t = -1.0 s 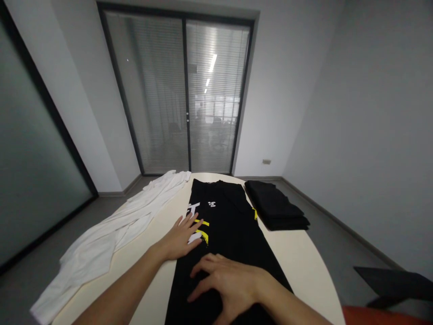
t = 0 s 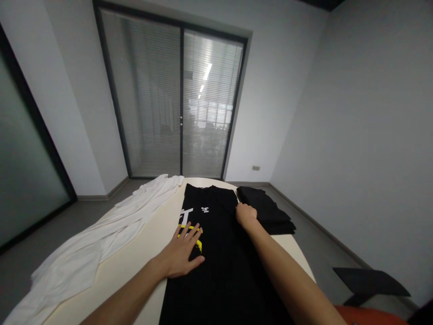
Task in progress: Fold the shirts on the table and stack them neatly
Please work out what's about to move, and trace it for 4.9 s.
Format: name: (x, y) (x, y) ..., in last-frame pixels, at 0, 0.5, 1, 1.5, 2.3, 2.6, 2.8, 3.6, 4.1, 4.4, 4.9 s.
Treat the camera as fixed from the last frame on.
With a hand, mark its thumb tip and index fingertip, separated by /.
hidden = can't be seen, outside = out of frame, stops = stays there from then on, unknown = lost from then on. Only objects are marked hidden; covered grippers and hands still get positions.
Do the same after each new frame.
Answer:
right hand: (238, 210)/(239, 209) (235, 205)/(237, 201) (213, 212)/(209, 205) (205, 219)/(205, 207) (216, 227)/(222, 214) (243, 260)/(240, 250) (245, 259)/(232, 234) (221, 260)/(216, 255) (218, 253)/(211, 246) (222, 231)/(216, 226) (222, 232)/(217, 229)

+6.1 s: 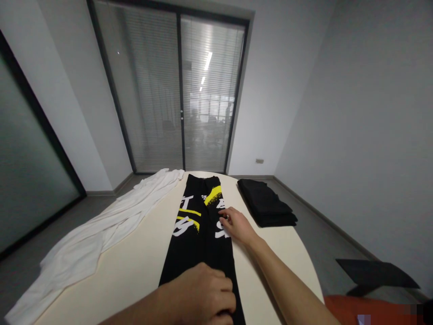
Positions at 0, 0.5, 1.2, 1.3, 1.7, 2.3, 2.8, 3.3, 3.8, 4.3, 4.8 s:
black T-shirt with yellow and white print: (202, 237) (201, 235) (202, 231) (202, 232) (202, 236) (201, 238) (201, 237) (201, 236) (202, 226) (197, 240) (198, 229)
left hand: outside/(227, 315) outside/(239, 273) (221, 310)/(238, 273) (221, 321)/(239, 274) (208, 261)/(213, 253) (192, 242)/(196, 222) (192, 241)/(196, 222) (191, 234)/(195, 221) (195, 242)/(194, 240) (179, 294)/(173, 291) (185, 214)/(185, 217)
right hand: (221, 219)/(219, 214) (214, 207)/(213, 207) (207, 197)/(206, 193) (206, 199)/(206, 192) (212, 208)/(210, 209) (206, 309)/(196, 286) outside outside/(194, 317) (210, 236)/(209, 236) (217, 316)/(213, 302) (207, 212)/(202, 213)

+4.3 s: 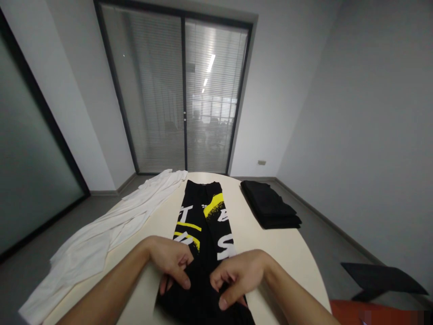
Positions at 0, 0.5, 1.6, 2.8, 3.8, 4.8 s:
black T-shirt with yellow and white print: (204, 240) (204, 229) (204, 224) (213, 244) (214, 262) (214, 262)
left hand: (188, 292)/(181, 290) (191, 214)/(191, 218) (178, 224)/(178, 216) (191, 214)/(190, 207) (190, 218)/(189, 207) (191, 228)/(195, 225)
right hand: (227, 314)/(221, 302) (213, 213)/(208, 214) (229, 230)/(232, 235) (233, 215)/(231, 207) (228, 220)/(228, 208) (236, 234)/(229, 225)

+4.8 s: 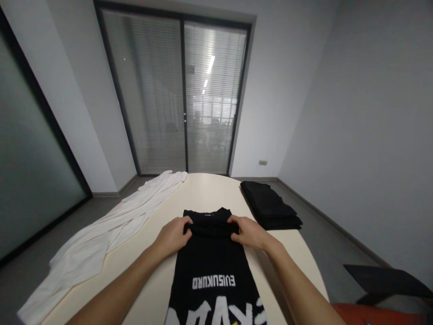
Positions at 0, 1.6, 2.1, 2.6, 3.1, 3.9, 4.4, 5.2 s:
black T-shirt with yellow and white print: (212, 265) (212, 264) (212, 262) (212, 249) (211, 244) stops
left hand: (189, 229)/(193, 226) (186, 218)/(186, 209) (187, 212)/(187, 210) (189, 207)/(188, 206) (186, 210)/(186, 205) (178, 247)/(179, 241) (176, 248)/(178, 244) (200, 265)/(207, 228)
right hand: (235, 235)/(228, 226) (229, 212)/(230, 210) (230, 213)/(230, 214) (230, 208)/(230, 201) (235, 209)/(232, 206) (245, 253)/(240, 245) (244, 256)/(235, 250) (217, 275)/(206, 233)

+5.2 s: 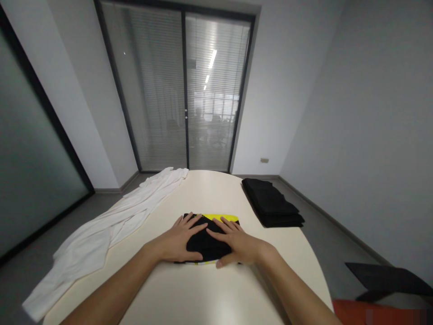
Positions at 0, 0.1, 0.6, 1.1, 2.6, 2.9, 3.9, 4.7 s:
black T-shirt with yellow and white print: (210, 239) (210, 238) (218, 236) (223, 238) (227, 243) (227, 241) (257, 186) (267, 191)
left hand: (201, 261)/(208, 225) (205, 256)/(209, 225) (214, 269)/(226, 242) (215, 247)/(221, 225) (215, 252)/(215, 221) (214, 248)/(213, 219) (210, 235)/(206, 218) (209, 234)/(207, 217)
right hand: (218, 271)/(207, 230) (221, 260)/(211, 229) (220, 226)/(220, 210) (232, 251)/(227, 216) (230, 221)/(240, 227) (232, 220)/(238, 222) (259, 168)/(262, 168) (270, 178)/(276, 175)

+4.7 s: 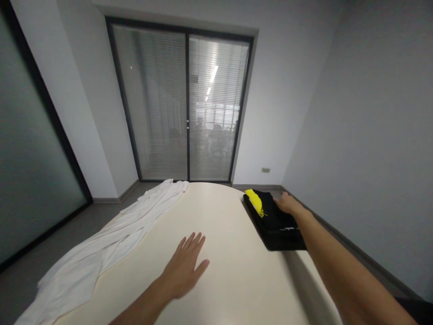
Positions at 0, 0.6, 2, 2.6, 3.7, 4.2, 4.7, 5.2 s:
white long-sleeved shirt: (120, 237) (120, 237) (174, 246) (176, 267) (177, 271) (184, 259) (195, 260) (195, 233)
left hand: (208, 261)/(206, 238) (206, 255)/(205, 237) (206, 272)/(209, 245) (213, 276)/(208, 234) (220, 278)/(209, 234) (187, 227)/(192, 225) (202, 250)/(198, 233) (175, 220)/(168, 211)
right hand: (272, 194)/(278, 191) (255, 202)/(259, 196) (223, 232)/(223, 222) (215, 239)/(213, 225) (222, 227)/(220, 223) (215, 247)/(212, 226) (230, 238)/(225, 216) (241, 223)/(249, 205)

